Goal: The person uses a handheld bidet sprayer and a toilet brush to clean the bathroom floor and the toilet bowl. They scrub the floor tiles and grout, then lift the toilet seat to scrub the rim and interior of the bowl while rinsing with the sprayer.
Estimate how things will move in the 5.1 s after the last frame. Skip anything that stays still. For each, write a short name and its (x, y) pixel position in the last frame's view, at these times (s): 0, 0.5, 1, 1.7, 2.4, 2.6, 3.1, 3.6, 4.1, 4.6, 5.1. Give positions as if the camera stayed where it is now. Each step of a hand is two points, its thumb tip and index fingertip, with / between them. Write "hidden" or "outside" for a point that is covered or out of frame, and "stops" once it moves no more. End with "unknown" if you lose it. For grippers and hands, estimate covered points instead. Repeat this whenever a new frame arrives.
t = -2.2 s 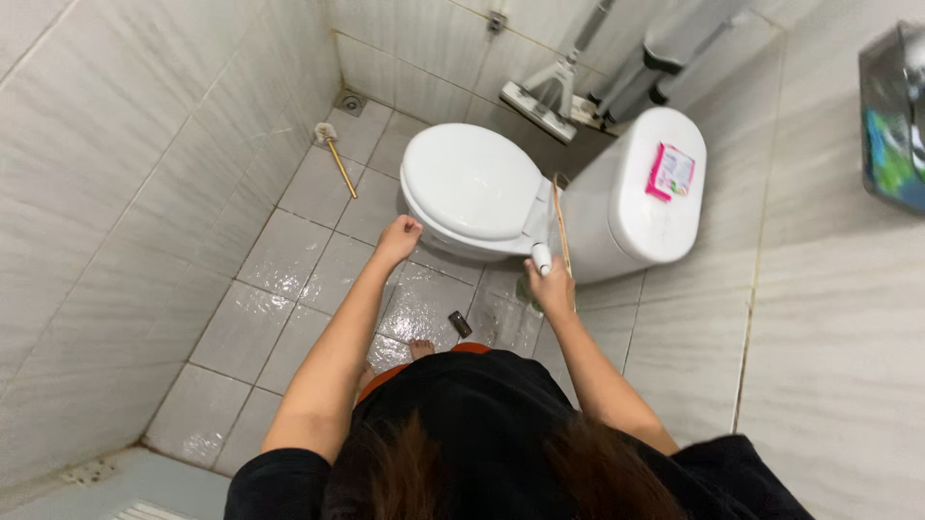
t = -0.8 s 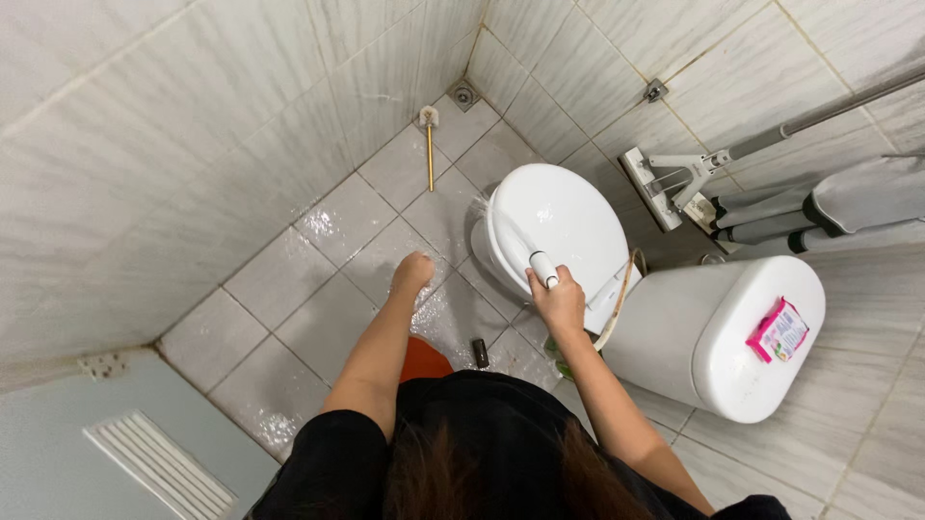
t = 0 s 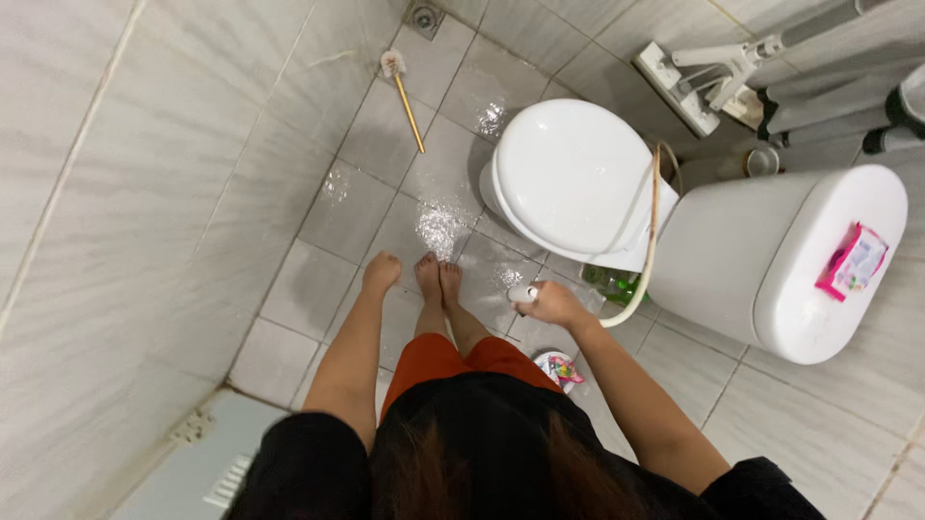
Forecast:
white handheld bidet sprayer: (523, 295) (510, 296) (484, 270) (632, 350) (632, 361) (635, 368) (606, 316) (548, 256) (497, 260) (514, 237) (488, 184)
left hand: (395, 257)/(396, 266) (398, 237)/(395, 236) (471, 281)/(491, 251) (651, 363)/(650, 347) (639, 363)/(641, 350) (642, 365)/(650, 359) (591, 328)/(611, 313) (504, 220)/(511, 225) (495, 199)/(498, 211) (488, 195)/(495, 193) (472, 149)/(472, 158)
right hand: (509, 307)/(521, 300) (500, 305)/(518, 303) (479, 284)/(494, 278) outside outside outside (607, 346)/(640, 304) (524, 255)/(547, 245) (492, 264)/(509, 264) (503, 235)/(521, 245) (477, 180)/(489, 195)

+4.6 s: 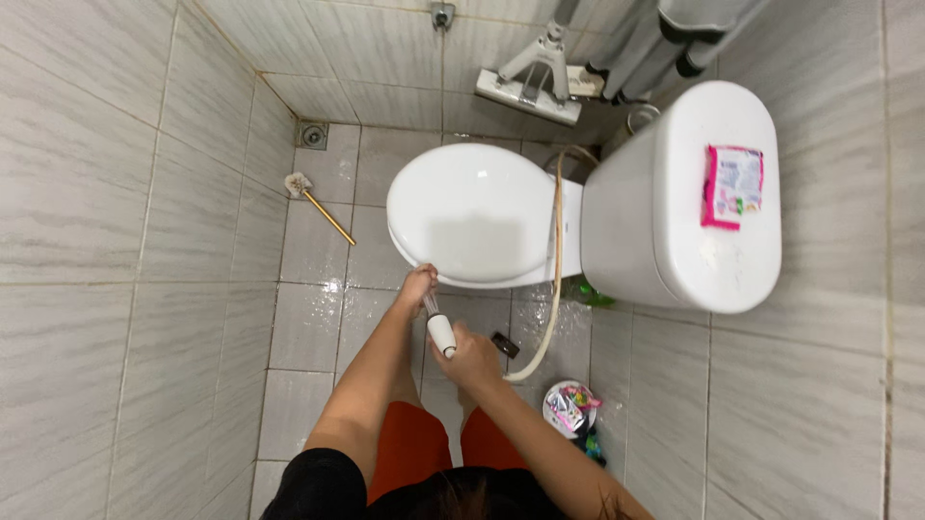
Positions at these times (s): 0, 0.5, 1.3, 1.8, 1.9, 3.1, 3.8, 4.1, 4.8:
white handheld bidet sprayer: (442, 335) (413, 282) (413, 272) (576, 318) (604, 319) (471, 305) (704, 245) (870, 213) hidden
white toilet lid: (473, 212) (473, 212) (477, 208) (542, 170) (560, 169) (572, 217) stops
left hand: (434, 275)/(439, 272) (413, 229)/(418, 236) (405, 216)/(389, 213) (532, 227)/(524, 196) (558, 229)/(554, 197) (430, 233)/(438, 230) (413, 247)/(413, 242) (442, 254)/(439, 252) (518, 233)/(523, 229)
right hand: (430, 338)/(453, 338) (400, 284)/(418, 292) (403, 273)/(419, 277) (558, 312)/(575, 320) (584, 311)/(600, 322) (458, 311)/(482, 303) (675, 261)/(688, 248) (814, 220)/(839, 207) unknown

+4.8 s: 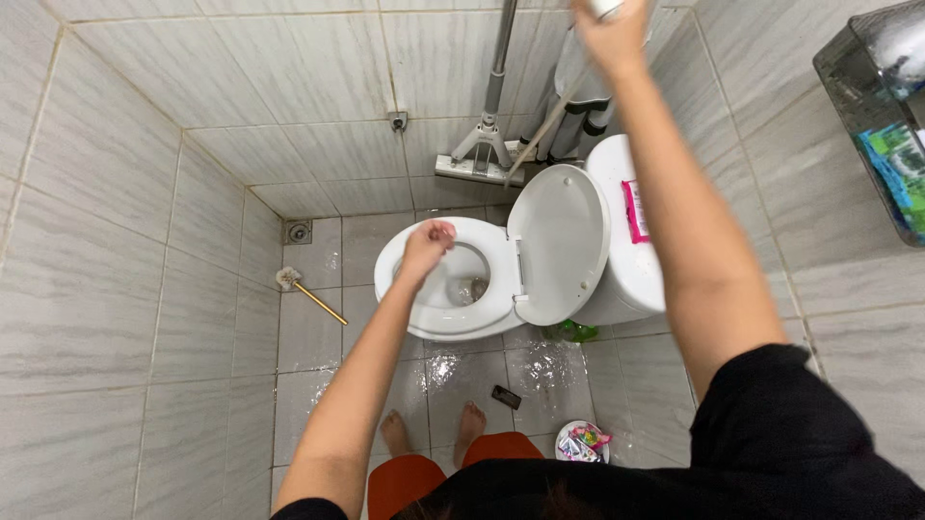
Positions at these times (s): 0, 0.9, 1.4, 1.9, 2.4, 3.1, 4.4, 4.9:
white handheld bidet sprayer: hidden (516, 304) (474, 301) (312, 371) (262, 381) (282, 332) (353, 361) (334, 320)
gold-handled toilet brush: (312, 296) (312, 296) (312, 296) (312, 296) (312, 296) (327, 337) (404, 351) (368, 334)
left hand: (449, 240)/(453, 236) (453, 282)/(456, 277) (322, 290)/(326, 289) (206, 319)/(211, 327) (191, 347)/(199, 346) (283, 321)/(292, 325) (365, 351)/(360, 351) (335, 321)/(344, 316)

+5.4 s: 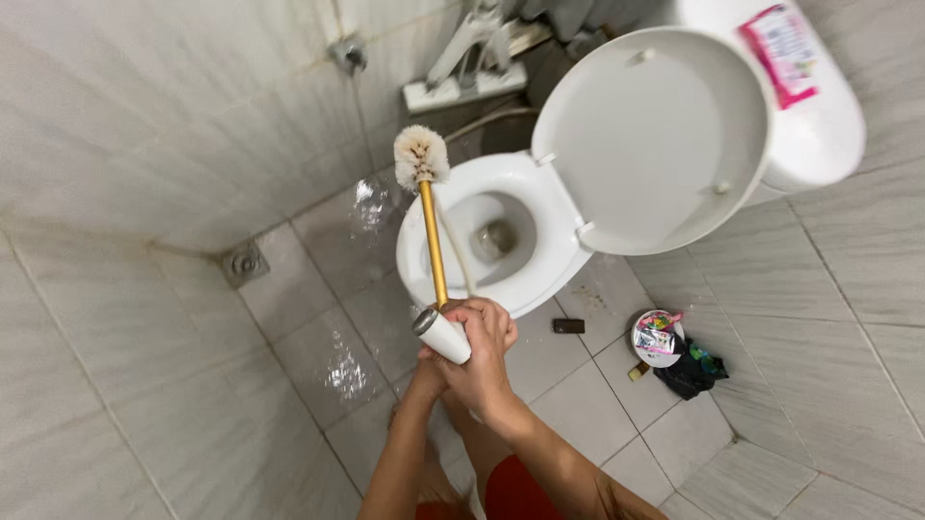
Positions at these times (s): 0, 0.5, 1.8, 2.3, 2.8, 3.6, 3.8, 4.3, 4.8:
white handheld bidet sprayer: (444, 337) (523, 323) (547, 268) (417, 208) (384, 209) (443, 275) (442, 280) (443, 275) (438, 291)
gold-handled toilet brush: (431, 224) (559, 214) (588, 237) (589, 211) (467, 205) (474, 192) (488, 219) (461, 263) (450, 275)
left hand: (480, 325)/(475, 309) (553, 319)/(533, 307) (571, 291)/(550, 256) (448, 211)/(415, 191) (408, 211)/(393, 211) (459, 282)/(427, 289) (459, 284)/(429, 292) (460, 282)/(426, 289) (448, 295)/(416, 299)
right hand: (419, 352)/(446, 317) (528, 256)/(523, 259) (591, 276)/(596, 267) (595, 256)/(599, 249) (509, 242)/(502, 224) (518, 229)/(512, 208) (517, 259)/(518, 238) (479, 287)/(480, 280) (471, 316)/(476, 295)

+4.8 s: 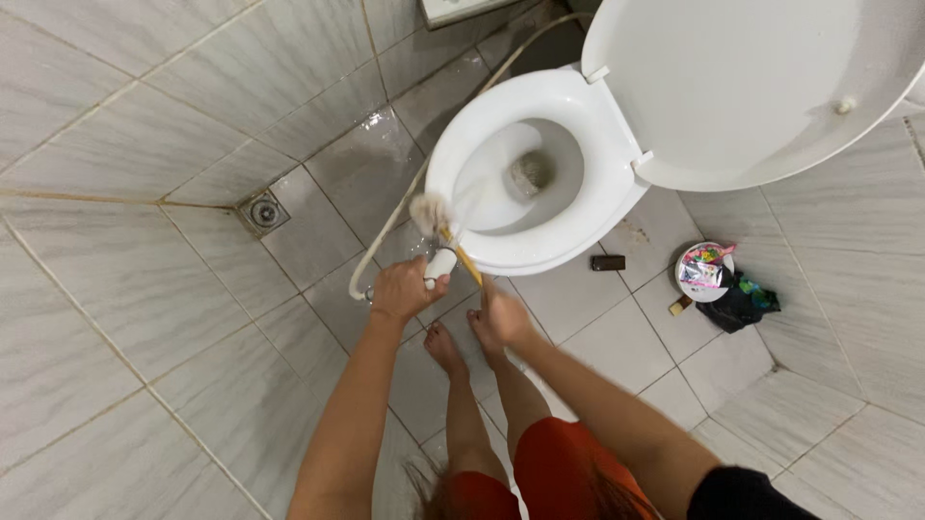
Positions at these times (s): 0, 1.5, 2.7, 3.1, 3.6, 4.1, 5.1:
white handheld bidet sprayer: (439, 267) (453, 250) (456, 254) (457, 264) (473, 263) (523, 261) (582, 262)
gold-handled toilet brush: (455, 248) (509, 212) (533, 176) (536, 246) (521, 208) (594, 209) (606, 258)
left hand: (448, 271)/(419, 275) (461, 255)/(435, 266) (468, 260)/(438, 274) (469, 271)/(440, 279) (481, 272)/(451, 276) (536, 274)/(498, 271) (595, 275)/(555, 265)
right hand: (477, 290)/(482, 268) (505, 248)/(511, 234) (517, 212)/(522, 216) (563, 274)/(563, 259) (523, 244)/(528, 236) (624, 255)/(619, 235) (652, 315)/(645, 277)

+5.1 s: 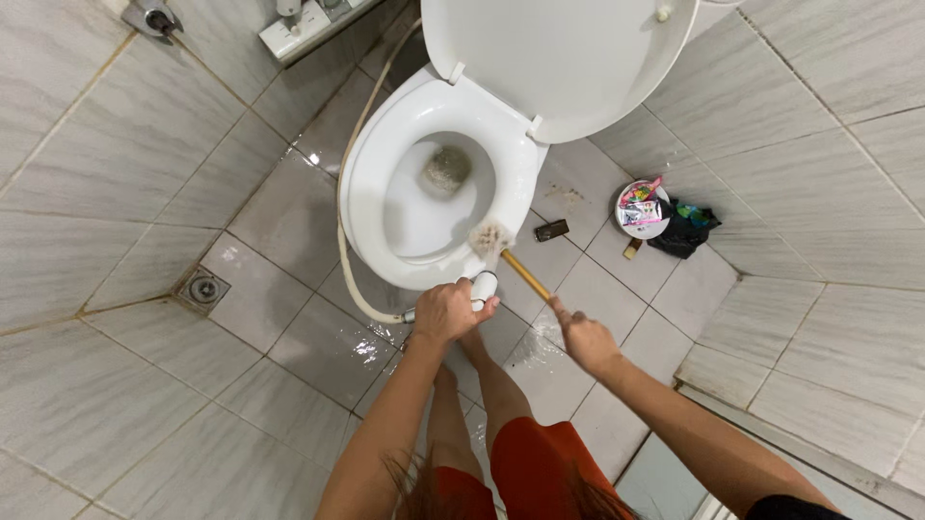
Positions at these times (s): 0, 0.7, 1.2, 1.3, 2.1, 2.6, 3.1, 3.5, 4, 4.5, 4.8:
white handheld bidet sprayer: (483, 289) (498, 273) (508, 261) (509, 261) (453, 248) (396, 283) (388, 288) (388, 282) (418, 272) (463, 227) (472, 207)
gold-handled toilet brush: (522, 270) (526, 227) (546, 213) (541, 249) (492, 164) (437, 154) (411, 212) (427, 222) (429, 236) (473, 153) (529, 151)
left hand: (496, 299)/(463, 298) (515, 286)/(477, 286) (525, 272)/(486, 273) (526, 270)/(487, 271) (470, 257)/(433, 264) (410, 291)/(378, 301) (398, 298)/(371, 303) (402, 293)/(371, 302) (430, 277)/(397, 285) (477, 236)/(443, 248) (491, 210)/(455, 226)
right hand: (576, 310)/(560, 277) (551, 289)/(553, 265) (558, 273)/(565, 249) (560, 298)/(565, 271) (528, 220)/(519, 188) (474, 218)/(467, 188) (466, 253)/(446, 219) (454, 287)/(456, 259) (450, 261)/(451, 240) (506, 204)/(500, 174) (559, 200)/(553, 169)

